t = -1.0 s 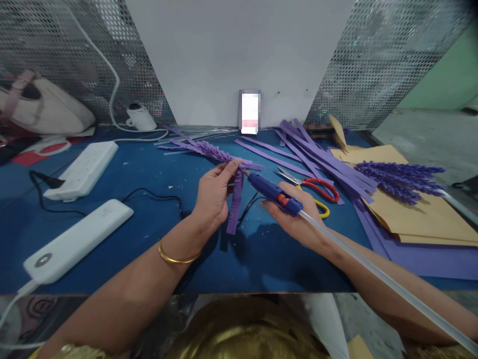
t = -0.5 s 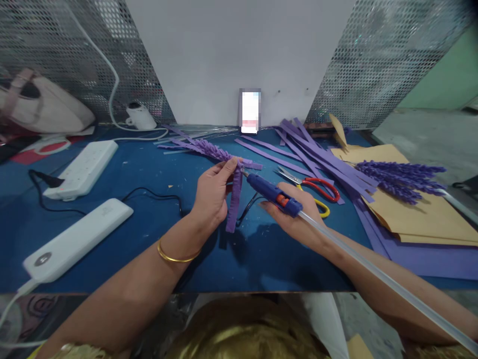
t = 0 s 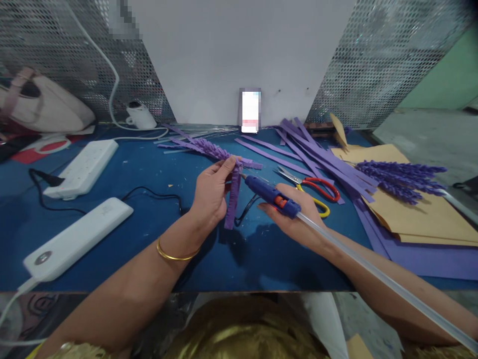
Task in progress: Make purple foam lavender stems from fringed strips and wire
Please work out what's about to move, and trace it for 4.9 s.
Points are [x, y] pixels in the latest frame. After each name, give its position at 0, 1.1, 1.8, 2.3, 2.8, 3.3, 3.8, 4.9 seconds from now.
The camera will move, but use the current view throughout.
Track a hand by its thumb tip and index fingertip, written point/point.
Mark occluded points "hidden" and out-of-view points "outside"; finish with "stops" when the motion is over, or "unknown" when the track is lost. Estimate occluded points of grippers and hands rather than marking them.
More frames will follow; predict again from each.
purple foam lavender stem on wire with fringed strip: [228, 158] [225, 157] [219, 155] [211, 153] [239, 163] [271, 189] [278, 189] [279, 191]
blue hot glue gun: [273, 195] [269, 200] [269, 197] [280, 181] [279, 176] [284, 173] stops
left hand: [241, 156]/[240, 159] [239, 155]/[238, 158] [230, 150]/[229, 155] [216, 146]/[219, 152] [247, 165]/[249, 167] [285, 202]/[280, 206] [287, 207]/[281, 210] [286, 216]/[284, 216]
right hand: [261, 205]/[281, 209] [259, 209]/[279, 211] [257, 207]/[275, 208] [274, 177]/[272, 184] [284, 176]/[287, 176] [272, 193]/[269, 194] [278, 188]/[276, 190] [268, 201]/[285, 199]

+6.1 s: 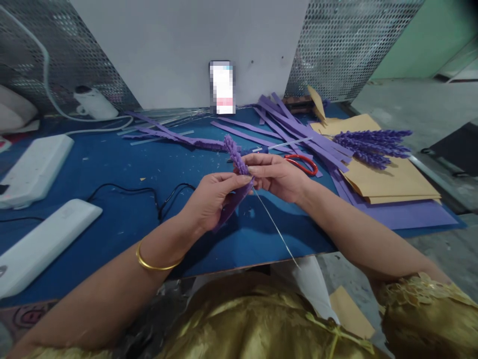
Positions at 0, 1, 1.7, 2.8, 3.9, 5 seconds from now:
left hand: [256, 178]/[253, 186] [258, 189]/[255, 196] [260, 192]/[258, 190] [261, 186]/[255, 187] [260, 192]/[253, 195] [261, 192]/[255, 189]
right hand: [247, 170]/[240, 166] [248, 182]/[254, 176] [241, 180]/[258, 175] [249, 171]/[240, 170] [246, 188]/[248, 181] [237, 182]/[250, 179]

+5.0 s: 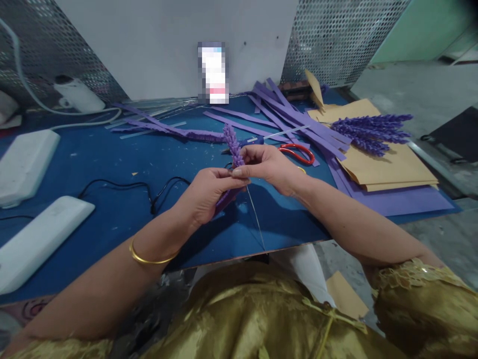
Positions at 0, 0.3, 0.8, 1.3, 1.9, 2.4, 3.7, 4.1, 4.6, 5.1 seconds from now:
purple foam lavender stem on wire with fringed strip: [238, 162] [228, 156] [211, 140] [214, 144] [207, 145] [205, 143] [205, 149] [204, 138] [204, 161] [203, 161]
left hand: [255, 182]/[249, 179] [243, 163]/[234, 164] [227, 145]/[225, 152] [229, 149]/[226, 155] [228, 147]/[224, 152] [219, 138]/[219, 153] [168, 111]/[182, 127] [205, 130]/[218, 132] [220, 156]/[225, 165] [218, 155]/[221, 166]
right hand: [229, 172]/[244, 169] [234, 144]/[238, 165] [232, 168]/[236, 176] [233, 170]/[236, 177] [232, 173]/[235, 180] [230, 172]/[236, 180] [233, 168]/[237, 176] [238, 159]/[240, 168] [234, 168]/[236, 176] [233, 164]/[239, 173]

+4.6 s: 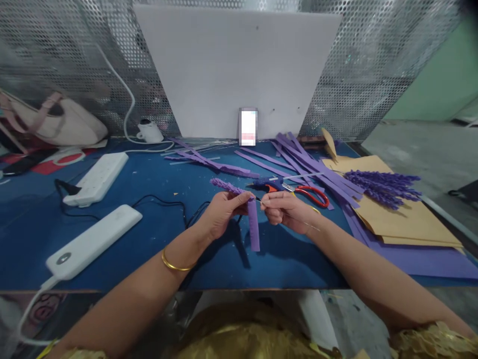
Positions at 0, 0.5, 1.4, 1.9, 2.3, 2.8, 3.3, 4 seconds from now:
purple foam lavender stem on wire with fringed strip: [240, 193] [239, 193] [235, 191] [219, 183] stops
blue hot glue gun: [267, 183] [267, 183] [285, 157] [301, 173] [269, 197] [266, 199] stops
left hand: [255, 192]/[254, 198] [252, 190]/[250, 198] [246, 186]/[247, 194] [231, 174]/[230, 183] stops
right hand: [263, 203]/[263, 209] [262, 198]/[265, 206] [281, 176]/[286, 175] [282, 185]/[281, 185] [258, 211]/[263, 206] [256, 210]/[266, 210] stops

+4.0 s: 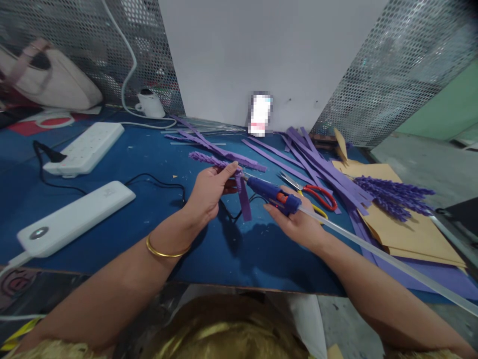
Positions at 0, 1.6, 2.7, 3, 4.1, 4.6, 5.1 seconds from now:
purple foam lavender stem on wire with fringed strip: [226, 166] [218, 160] [221, 164] [224, 166] [265, 201] [268, 200] [273, 200]
blue hot glue gun: [274, 194] [274, 193] [277, 181] [271, 181] [279, 181] stops
left hand: [243, 161]/[239, 170] [230, 151]/[228, 161] [233, 156]/[231, 164] [238, 158]/[234, 167] [284, 216]/[274, 218] [283, 213]/[271, 214] [281, 223]/[276, 225]
right hand: [265, 206]/[277, 208] [265, 204]/[269, 204] [273, 186]/[275, 186] [274, 191]/[288, 195] [269, 202]/[260, 196] [270, 205]/[266, 199] [275, 205]/[271, 204]

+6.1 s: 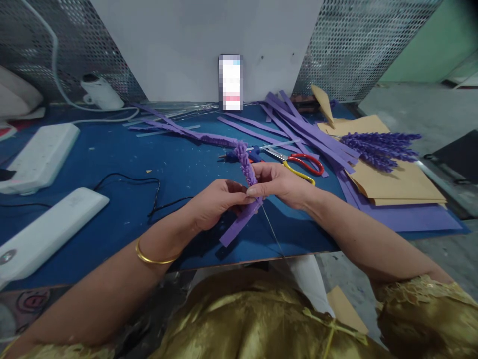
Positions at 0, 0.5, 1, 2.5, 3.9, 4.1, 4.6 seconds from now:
purple foam lavender stem on wire with fringed strip: [251, 177] [253, 178] [246, 176] [253, 173] [253, 176] [252, 175] [231, 161]
left hand: [259, 200]/[252, 204] [261, 202]/[253, 203] [261, 199]/[259, 199] [261, 187]/[259, 195] [262, 201]/[260, 201] [265, 203]/[259, 200] [247, 172]/[241, 174]
right hand: [245, 195]/[252, 190] [242, 193]/[251, 186] [238, 178]/[255, 186] [252, 175]/[251, 175] [242, 187]/[257, 185] [239, 189]/[258, 186] [247, 160]/[248, 178]

